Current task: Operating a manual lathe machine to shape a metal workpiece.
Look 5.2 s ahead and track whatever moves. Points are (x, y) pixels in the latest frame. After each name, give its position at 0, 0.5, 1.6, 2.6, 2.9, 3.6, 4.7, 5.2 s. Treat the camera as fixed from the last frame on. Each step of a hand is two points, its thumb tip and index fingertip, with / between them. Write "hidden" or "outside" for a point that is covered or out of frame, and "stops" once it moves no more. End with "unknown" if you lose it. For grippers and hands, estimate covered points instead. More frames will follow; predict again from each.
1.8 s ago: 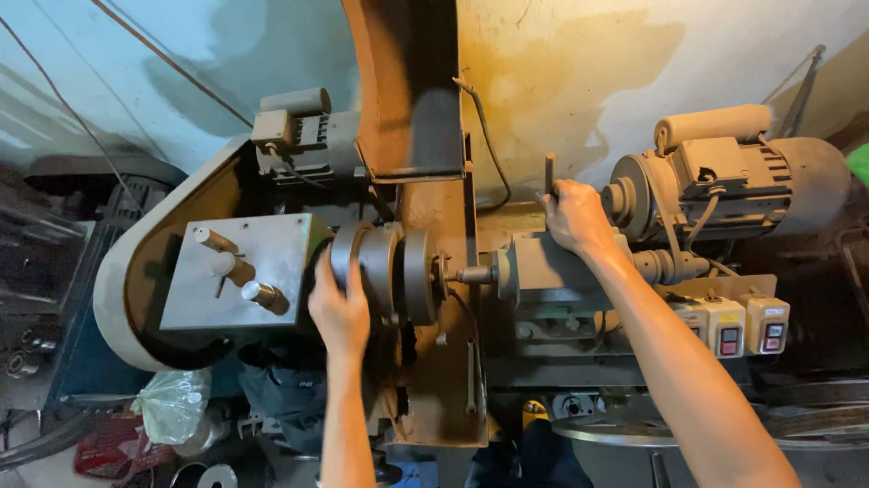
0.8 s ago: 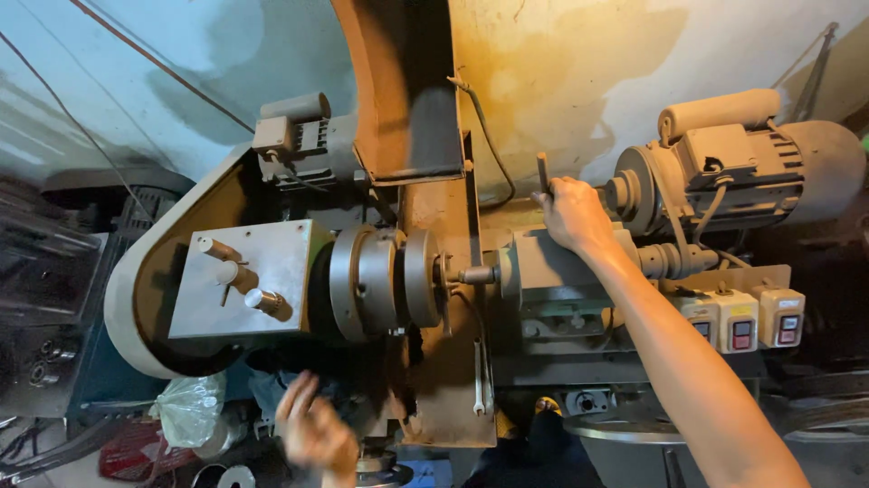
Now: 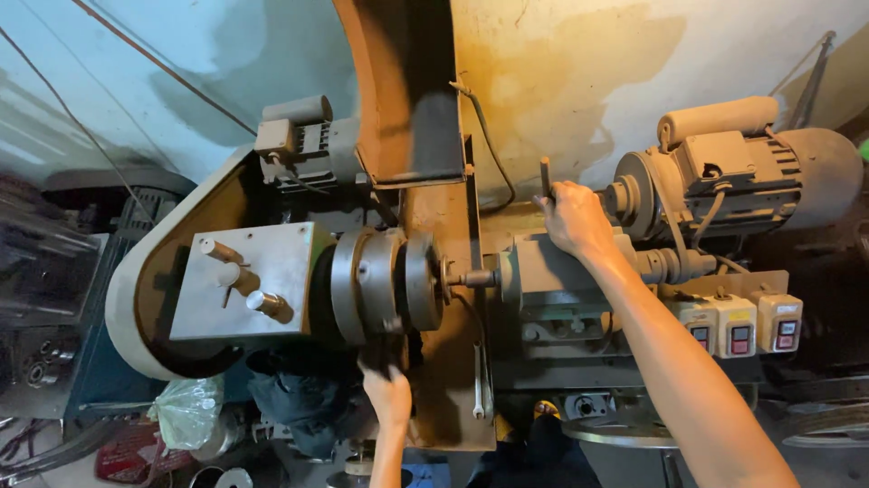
T-handle chuck key: (546, 186) (533, 177) (502, 165) (548, 183) (554, 194) (455, 186) (543, 193) (537, 192)
left hand: (390, 359)/(378, 350) (360, 229)/(352, 237) (352, 242)/(335, 237) (358, 328)/(330, 316) (365, 250)/(340, 236) (373, 227)/(350, 242) (364, 302)/(336, 286) (360, 241)/(347, 238)
right hand: (544, 204)/(553, 207) (525, 185)/(527, 195) (492, 171)/(491, 189) (546, 203)/(556, 208) (546, 205)/(553, 206) (448, 180)/(448, 191) (543, 204)/(547, 210) (521, 187)/(530, 201)

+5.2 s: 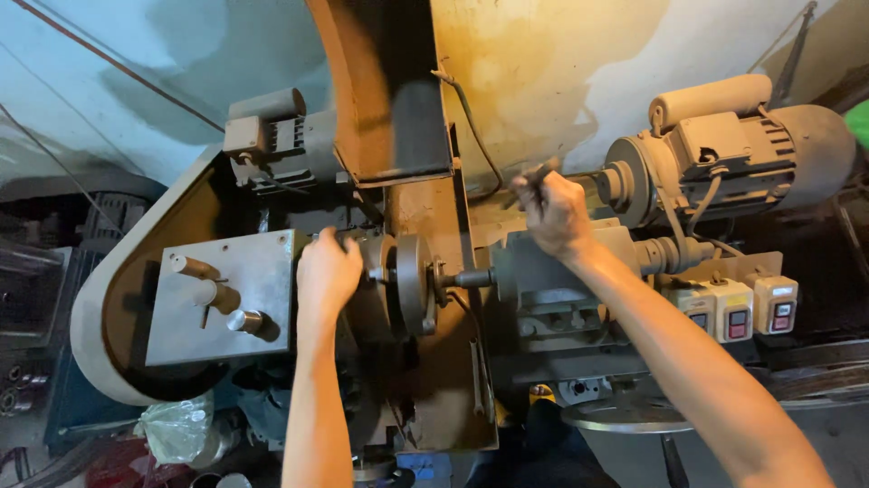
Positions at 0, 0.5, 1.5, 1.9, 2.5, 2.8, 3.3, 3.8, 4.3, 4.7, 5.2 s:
round steel lathe chuck with mounted workpiece: (379, 286) (384, 278) (385, 273) (381, 271) (379, 268) (379, 268) (384, 268) (381, 270) (381, 270) (381, 275) (384, 281)
T-handle chuck key: (531, 183) (429, 184) (540, 170) (543, 167) (541, 167) (539, 171) (541, 166) (541, 169) (542, 172) stops
small metal handwheel with crank: (379, 476) (379, 476) hidden hidden (374, 459) (378, 473) stops
left hand: (348, 243)/(335, 240) (358, 221)/(341, 234) (345, 273)/(326, 257) (357, 296)/(324, 287) (331, 437)/(320, 451) (298, 424)/(294, 414) (354, 214)/(339, 221) (336, 428)/(330, 421) (279, 445)/(270, 443) (364, 219)/(345, 228) (382, 352)/(362, 346)
right hand: (513, 179)/(523, 193) (421, 188)/(426, 211) (534, 184)/(544, 187) (534, 180)/(546, 184) (529, 179)/(545, 185) (531, 182)/(545, 190) (534, 180)/(545, 184) (530, 181)/(544, 184) (533, 183)/(546, 190) (535, 184)/(546, 188) (537, 189)/(547, 192)

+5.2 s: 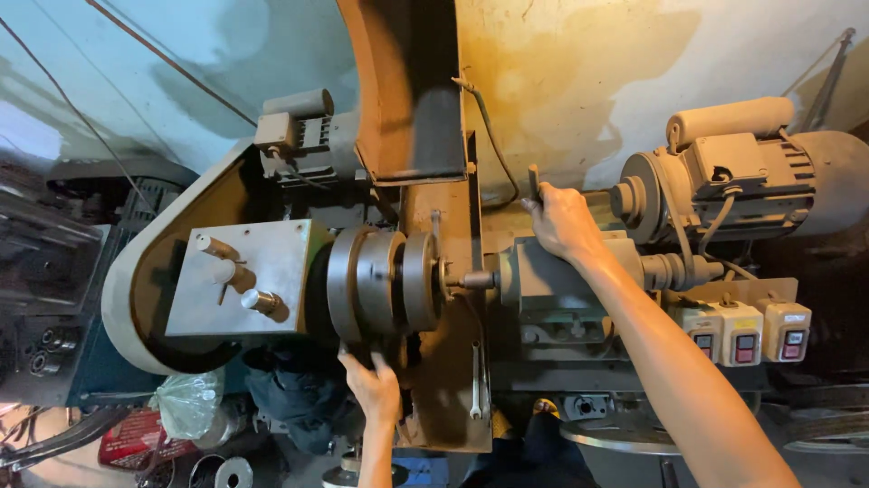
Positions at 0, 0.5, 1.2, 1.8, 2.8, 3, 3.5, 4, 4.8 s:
round steel lathe chuck with mounted workpiece: (379, 282) (380, 282) (377, 274) (392, 279) (380, 273) (383, 268) (379, 278) (378, 277) (382, 263)
T-handle chuck key: (535, 191) (531, 189) (533, 188) (486, 180) (534, 185) (537, 186) (574, 198) (440, 399) hidden
slim dark metal wrench: (485, 382) (485, 382) (485, 382) (485, 382) (485, 382) (485, 382) (485, 382) (463, 381) (438, 380)
left hand: (372, 351)/(353, 344) (359, 234)/(343, 243) (357, 335)/(323, 327) (371, 226)/(355, 239) (372, 360)/(357, 348) (340, 309)/(314, 302) (352, 303)/(323, 291) (365, 205)/(344, 216) (369, 205)/(353, 222)
right hand: (531, 204)/(540, 207) (528, 204)/(538, 205) (528, 199)/(539, 207) (476, 173)/(475, 186) (529, 193)/(535, 205) (530, 192)/(537, 208) (565, 195)/(547, 192) (447, 391)/(433, 382) (419, 387)/(420, 378)

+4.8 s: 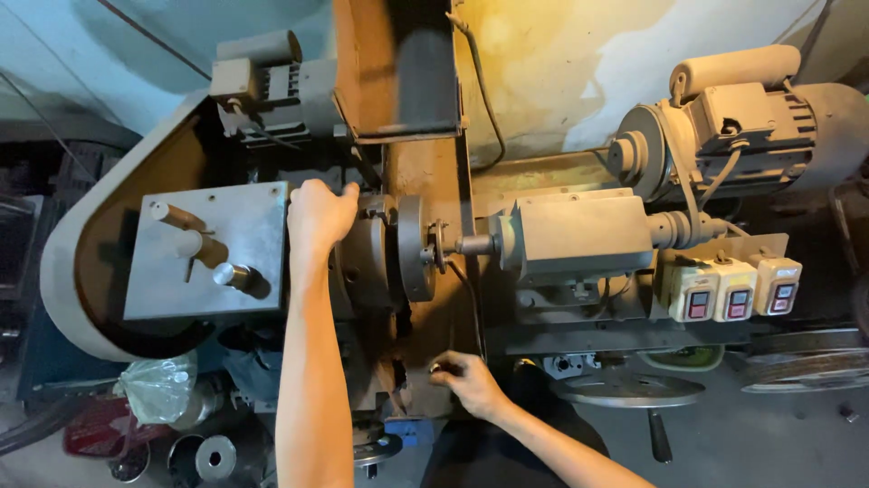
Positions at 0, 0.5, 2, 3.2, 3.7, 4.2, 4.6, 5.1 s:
round steel lathe chuck with mounted workpiece: (375, 252) (373, 254) (380, 259) (377, 270) (379, 262) (372, 249) (370, 244) (374, 256)
slim dark metal wrench: (445, 367) (463, 270) (463, 280) (469, 285) (454, 283) (473, 304) (455, 327) (462, 335)
left hand: (353, 189)/(336, 208) (347, 195)/(332, 210) (354, 259)/(319, 243) (354, 313)/(318, 304) (347, 239)/(320, 228) (342, 227)/(319, 221) (342, 187)/(322, 199) (372, 344)/(352, 332)
right hand: (427, 378)/(426, 368) (454, 272)/(458, 262) (457, 282)/(460, 272) (467, 291)/(471, 282) (443, 289)/(447, 279) (459, 301)/(473, 289) (457, 354)/(461, 353) (464, 384)/(441, 382)

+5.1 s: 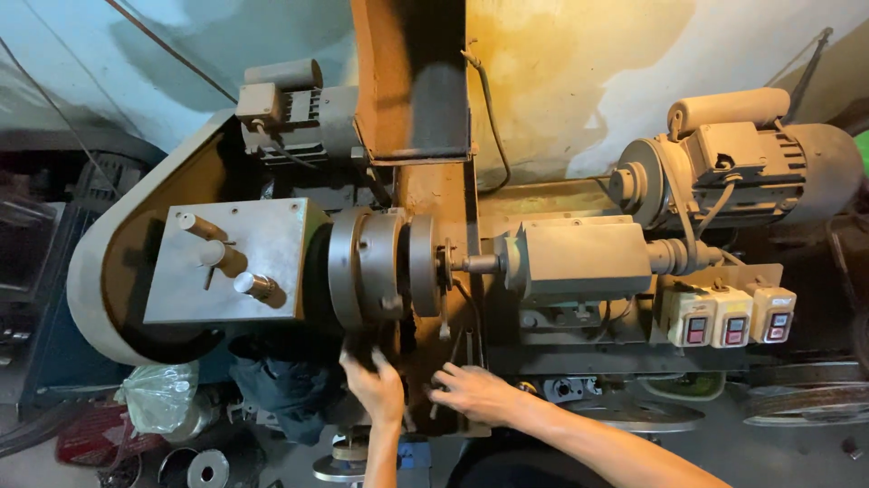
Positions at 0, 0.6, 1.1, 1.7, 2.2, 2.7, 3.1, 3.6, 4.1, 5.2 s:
round steel lathe chuck with mounted workpiece: (380, 266) (374, 266) (391, 250) (391, 250) (391, 250) (391, 250) (391, 250) (391, 250) (391, 250) (371, 276)
T-handle chuck key: (449, 375) (485, 362) (581, 236) (626, 221) (612, 225) (611, 218) (609, 208) (609, 219) (605, 225) (542, 244)
small metal handwheel with crank: (352, 469) (352, 469) (352, 469) (371, 413) (359, 421) (369, 426) (354, 428) (355, 431) (365, 436) (355, 467)
slim dark metal wrench: (463, 352) (477, 366) stops
left hand: (372, 350)/(354, 337) (348, 216)/(336, 227) (259, 404)/(259, 388) (381, 442)/(379, 430) (369, 435)/(368, 437) (347, 446)/(349, 443) (344, 464)/(348, 466) (347, 425)/(333, 434) (343, 434)/(338, 442) (348, 245)/(325, 231)
right hand: (459, 398)/(436, 394) (481, 370)/(474, 372) (574, 236)/(566, 226) (641, 233)/(638, 221) (616, 232)/(613, 224) (608, 224)/(610, 213) (611, 217)/(611, 206) (595, 219)/(600, 209) (581, 218)/(589, 209) (528, 239)/(531, 241)

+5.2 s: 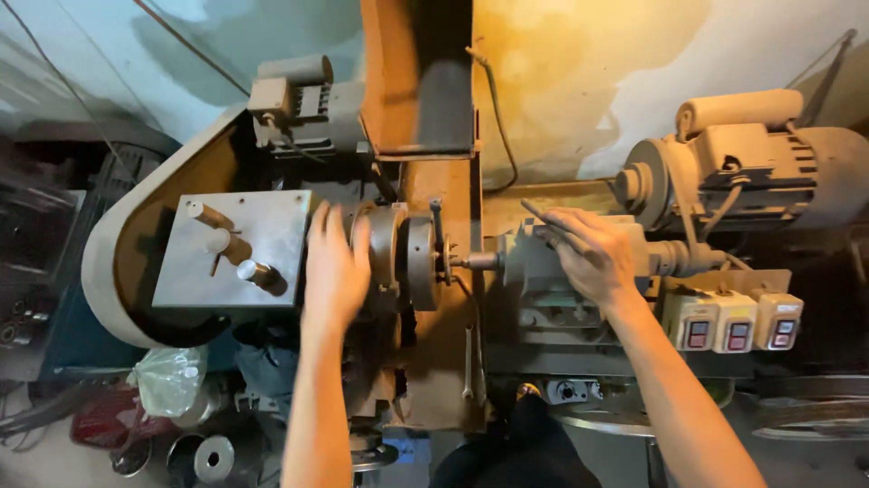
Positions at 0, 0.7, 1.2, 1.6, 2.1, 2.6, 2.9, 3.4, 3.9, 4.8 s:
round steel lathe chuck with mounted workpiece: (384, 256) (394, 254) (412, 259) (383, 270) (383, 270) (383, 270) (399, 274) (401, 273) (392, 253) (392, 253)
T-handle chuck key: (557, 228) (580, 226) (582, 229) (583, 231) (585, 234) (574, 231) (579, 241) (582, 240) (588, 234) (593, 232)
small metal handwheel with crank: (363, 458) (363, 458) (363, 458) (363, 458) (356, 440) (356, 454) (388, 483) (388, 483) (354, 438) (344, 425)
left hand: (362, 225)/(339, 211) (382, 340)/(360, 324) (394, 231)/(374, 230) (368, 396)/(358, 383) (338, 430)/(325, 446) (332, 434)/(303, 454) (375, 241)/(352, 229) (363, 274)/(341, 258) (312, 433)/(294, 454) (326, 410)/(300, 435)
right hand: (542, 223)/(545, 225) (562, 222)/(563, 217) (615, 208)/(609, 198) unknown

